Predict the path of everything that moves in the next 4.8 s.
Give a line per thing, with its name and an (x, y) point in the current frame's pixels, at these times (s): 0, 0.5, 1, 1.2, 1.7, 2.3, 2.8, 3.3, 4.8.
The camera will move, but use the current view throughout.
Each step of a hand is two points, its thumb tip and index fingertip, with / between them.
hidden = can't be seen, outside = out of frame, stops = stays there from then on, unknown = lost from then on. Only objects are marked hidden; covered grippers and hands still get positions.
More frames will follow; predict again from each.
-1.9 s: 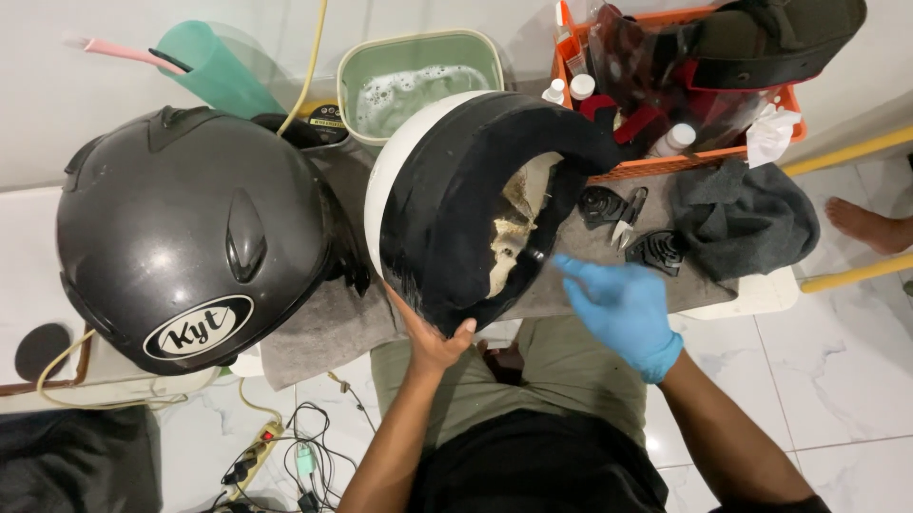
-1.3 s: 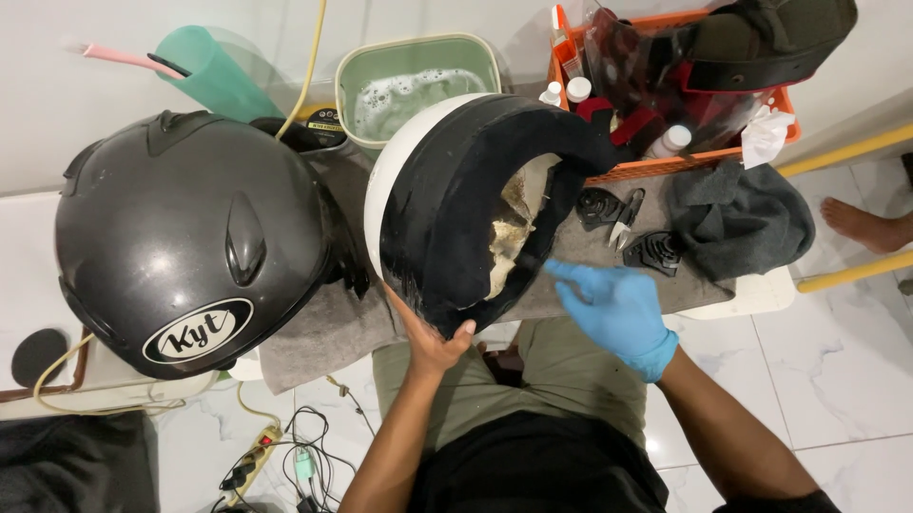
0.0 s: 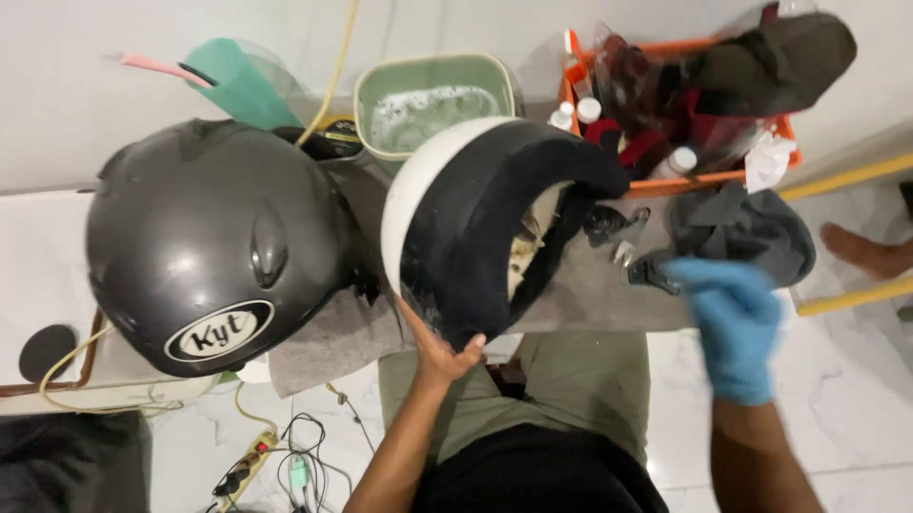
white and black helmet: (492, 228) (509, 235) (509, 241) (506, 234) (499, 229) (478, 212) (476, 198) (455, 210) (465, 223)
clear-handled toothbrush: (652, 266) (531, 166) (436, 87) (448, 112) (480, 181) (524, 274) (525, 290) (518, 276) (532, 265)
left hand: (480, 338)/(403, 299) (483, 340)/(396, 285) (476, 354)/(395, 283) (477, 340)/(397, 287) (477, 331)/(400, 290) (475, 314)/(380, 264) (484, 311)/(398, 284) (458, 308)/(416, 273) (467, 308)/(458, 294)
right hand: (694, 293)/(682, 274) (471, 73)/(470, 80) (453, 82)/(475, 101) (477, 106)/(498, 117) (561, 16)/(536, 22) (564, 302)/(550, 282) (550, 310)/(540, 295) (545, 304)/(539, 290) (559, 294)/(553, 283)

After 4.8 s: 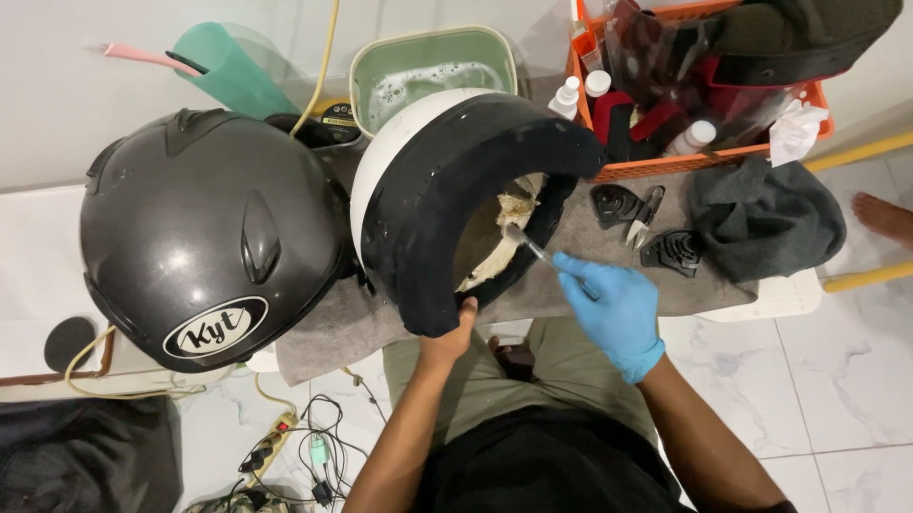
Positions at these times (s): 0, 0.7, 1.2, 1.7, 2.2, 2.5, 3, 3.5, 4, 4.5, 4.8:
white and black helmet: (468, 207) (462, 201) (464, 197) (470, 200) (470, 199) (468, 196) (462, 196) (488, 213) (519, 271) (496, 220) (473, 223)
clear-handled toothbrush: (538, 251) (542, 234) (543, 221) (542, 242) (518, 273) (527, 250) (529, 249) (666, 66) (568, 20) outside (609, 25)
left hand: (472, 295)/(463, 281) (464, 297)/(453, 276) (459, 293)/(441, 263) (462, 295)/(444, 265) (462, 294)/(436, 264) (463, 296)/(434, 264) (460, 294)/(418, 256) (459, 304)/(415, 270) (464, 347)/(440, 305) (486, 313)/(415, 293) (408, 300)/(387, 269)
right hand: (567, 280)/(560, 270) (565, 255)/(560, 251) (568, 245)/(563, 237) (573, 272)/(567, 263) (547, 303)/(542, 292) (553, 280)/(547, 268) (556, 269)/(551, 251) (706, 94)/(687, 62) (516, 87)/(509, 102) outside (655, 73)/(621, 34)

